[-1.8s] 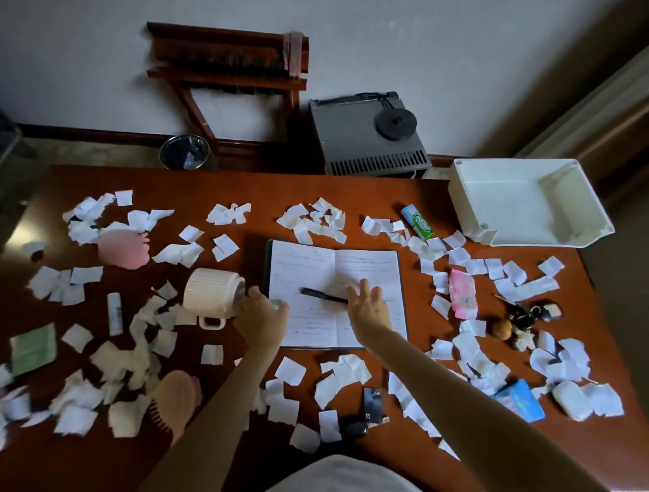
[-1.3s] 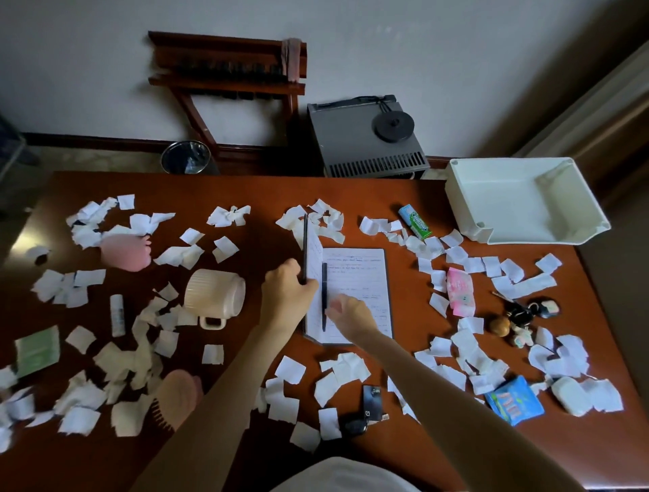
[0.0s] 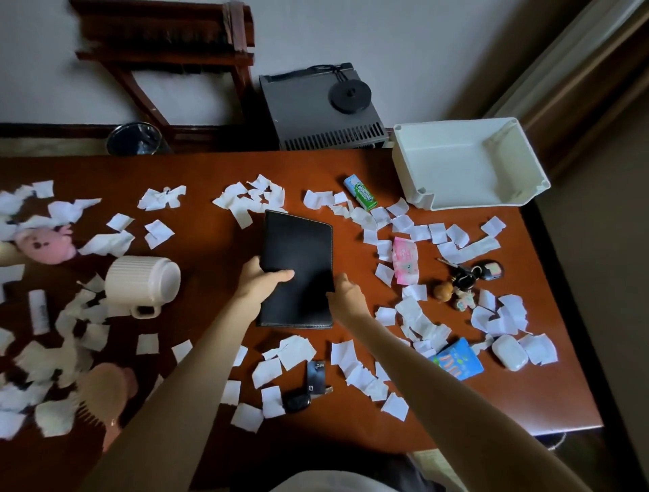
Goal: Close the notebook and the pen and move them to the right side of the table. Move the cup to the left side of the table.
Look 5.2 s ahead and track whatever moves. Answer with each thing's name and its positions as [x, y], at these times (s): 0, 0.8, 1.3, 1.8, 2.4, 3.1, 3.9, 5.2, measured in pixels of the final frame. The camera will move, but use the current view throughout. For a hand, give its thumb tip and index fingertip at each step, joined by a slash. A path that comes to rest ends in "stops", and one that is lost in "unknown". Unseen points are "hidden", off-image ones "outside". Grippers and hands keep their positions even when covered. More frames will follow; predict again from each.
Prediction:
black notebook: [297, 270] [517, 274] [545, 267] [503, 264] [489, 264] [502, 264] stops
pale pink ribbed mug: [142, 282] [142, 282] [142, 282] [142, 282] [142, 282] [142, 282] [154, 278] [153, 292]
left hand: [293, 270]/[274, 261] [519, 275]/[494, 267] [534, 272]/[520, 261] [502, 263]/[484, 253] [492, 269]/[475, 256] [283, 294]/[267, 285] [146, 283]/[143, 262] [113, 295]/[123, 291]
right hand: [332, 290]/[333, 278] [552, 281]/[567, 278] [587, 265]/[581, 263] [542, 266]/[542, 258] [531, 267]/[531, 259] [338, 308]/[325, 288] [189, 294]/[184, 270] [153, 318]/[172, 268]

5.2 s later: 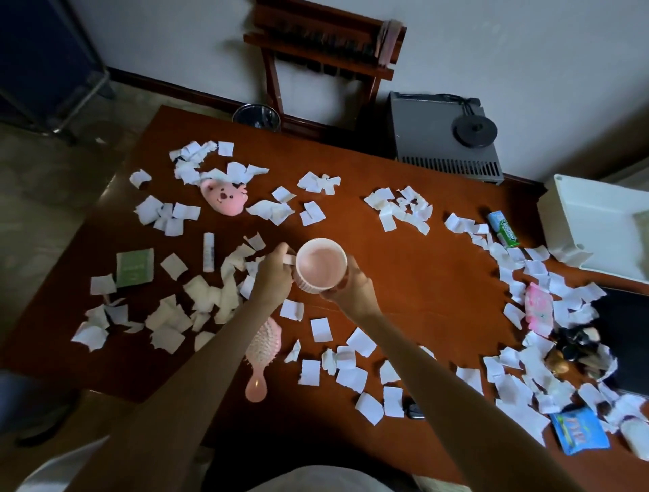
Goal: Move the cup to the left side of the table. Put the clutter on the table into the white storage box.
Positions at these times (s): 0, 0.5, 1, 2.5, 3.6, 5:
pale pink ribbed mug: [320, 266] [123, 228] [83, 211] [87, 210] hidden hidden
flat green sachet: [135, 267] [135, 267] [135, 267] [170, 241] [509, 258] [562, 213]
small white tube: [209, 252] [209, 252] [209, 252] [220, 239] [549, 278] [581, 230]
left hand: [287, 258]/[290, 256] [106, 237]/[110, 227] [83, 218]/[88, 217] [158, 234]/[163, 216] [503, 248]/[507, 229] [565, 221]/[559, 217]
right hand: [316, 289]/[337, 249] [138, 256]/[160, 218] [89, 236]/[119, 205] [219, 234]/[235, 237] [559, 256]/[543, 271] [586, 238]/[585, 236]

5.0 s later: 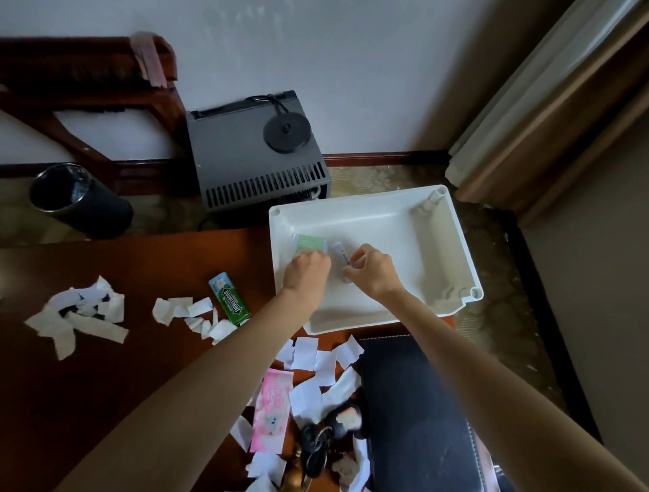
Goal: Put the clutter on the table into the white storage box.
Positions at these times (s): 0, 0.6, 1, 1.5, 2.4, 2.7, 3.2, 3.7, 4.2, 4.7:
small white tube: [343, 259] [330, 240] [335, 238] stops
green and blue mint tin: [229, 299] [229, 299] [229, 299] [229, 299] [231, 288] [209, 325] [173, 370] [303, 271] [317, 233] [344, 229]
pink tissue pack: [272, 411] [272, 411] [272, 411] [272, 411] [272, 411] [271, 409] [246, 391] [372, 280] [355, 240] [362, 246]
left hand: [305, 262]/[310, 252] [310, 256]/[310, 242] [308, 253]/[311, 233] [288, 251]/[296, 232] [244, 306]/[216, 282] [223, 340]/[188, 305] [188, 389]/[156, 350] [320, 288]/[295, 265] [330, 244]/[307, 230] [350, 244]/[330, 214]
right hand: [346, 270]/[352, 263] [330, 246]/[338, 240] [338, 245]/[342, 240] [348, 252]/[348, 241] [294, 364]/[298, 352] [265, 396]/[285, 414] [234, 412]/[267, 383] [363, 297]/[389, 288] [351, 250]/[368, 238] [354, 265]/[359, 255]

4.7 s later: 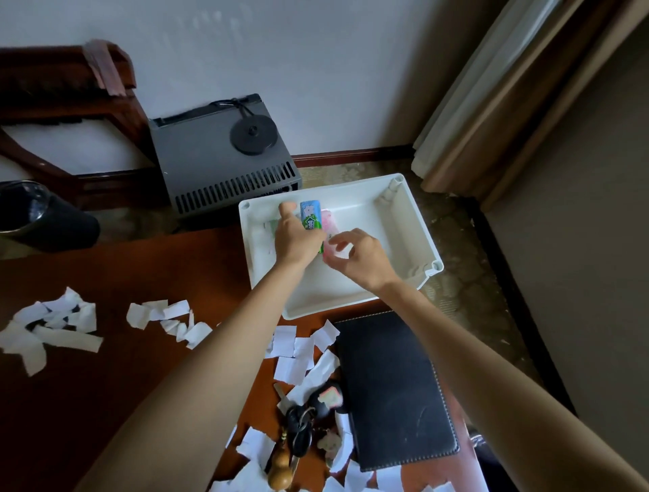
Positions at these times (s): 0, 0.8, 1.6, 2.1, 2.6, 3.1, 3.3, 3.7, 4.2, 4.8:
green and blue mint tin: [311, 219] [343, 223] stops
keychain with wooden gourd charm: [300, 428] [300, 428] [300, 428] [321, 404] [270, 434] outside outside [286, 451] [342, 268] [335, 246]
blue snack packet: outside outside outside outside outside outside outside [338, 420] [381, 249] [368, 244]
left hand: [318, 233]/[297, 206] [302, 235]/[296, 223] [269, 287]/[277, 268] [304, 416]/[299, 402] [251, 464]/[250, 461] outside outside [271, 416]/[282, 432] [327, 238]/[338, 250] [320, 219]/[326, 229]
right hand: [323, 252]/[328, 243] [351, 238]/[351, 231] [332, 306]/[323, 287] [339, 428]/[322, 406] [320, 488]/[311, 454] outside outside [326, 435]/[343, 387] [391, 244]/[387, 229] [376, 264]/[370, 235]

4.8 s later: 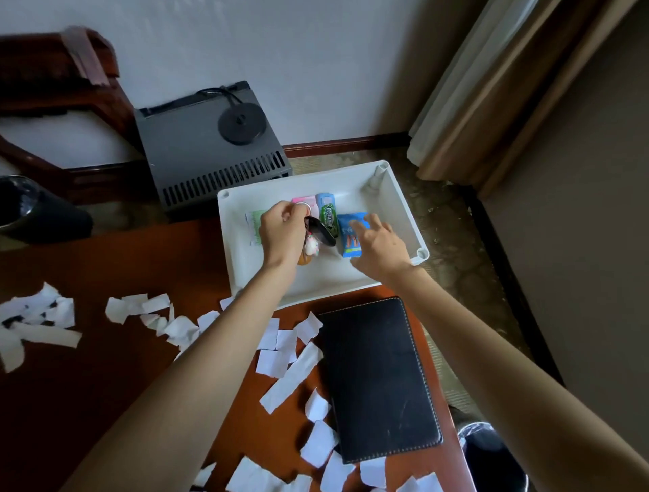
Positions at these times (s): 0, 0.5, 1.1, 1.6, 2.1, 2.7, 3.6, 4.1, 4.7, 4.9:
keychain with wooden gourd charm: [315, 236] [316, 228] [362, 233] [373, 223] [365, 210] [372, 203] stops
blue snack packet: [353, 233] [349, 209] stops
left hand: [299, 208]/[304, 218] [302, 201]/[310, 208] [363, 212]/[368, 214] [328, 237]/[332, 201] [332, 232]/[331, 207] [329, 224]/[327, 202] outside/[285, 479] outside outside outside
right hand: [360, 254]/[355, 224] [358, 228]/[349, 205] [332, 247]/[347, 223] [373, 218]/[388, 209] [376, 212]/[380, 194] [378, 235]/[378, 215] outside/[378, 483] outside/[287, 476] outside outside

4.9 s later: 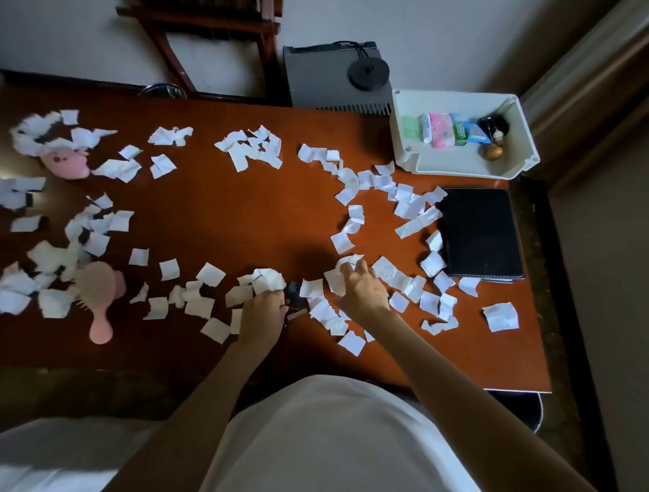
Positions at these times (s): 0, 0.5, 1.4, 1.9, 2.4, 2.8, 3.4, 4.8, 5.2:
white earbud case: [337, 281] [390, 220] [481, 165] [483, 162] [493, 165] stops
black key fob with keys: [293, 298] [363, 224] [474, 133] [484, 132] [477, 140] [471, 148] [467, 156] [473, 159] [473, 159]
left hand: [286, 296]/[280, 297] [352, 214]/[355, 214] [474, 119]/[476, 125] [481, 119]/[487, 120] [486, 118]/[491, 112] [443, 147]/[443, 157] [451, 162]/[460, 160] [297, 227]/[294, 223] [156, 275]/[140, 253]
right hand: [331, 291]/[340, 259] [382, 233]/[390, 201] [492, 162]/[472, 154] [490, 161]/[473, 150] [463, 147]/[467, 137] [470, 153]/[476, 146] [474, 153]/[480, 148] [341, 227]/[330, 212] [203, 282]/[200, 264]

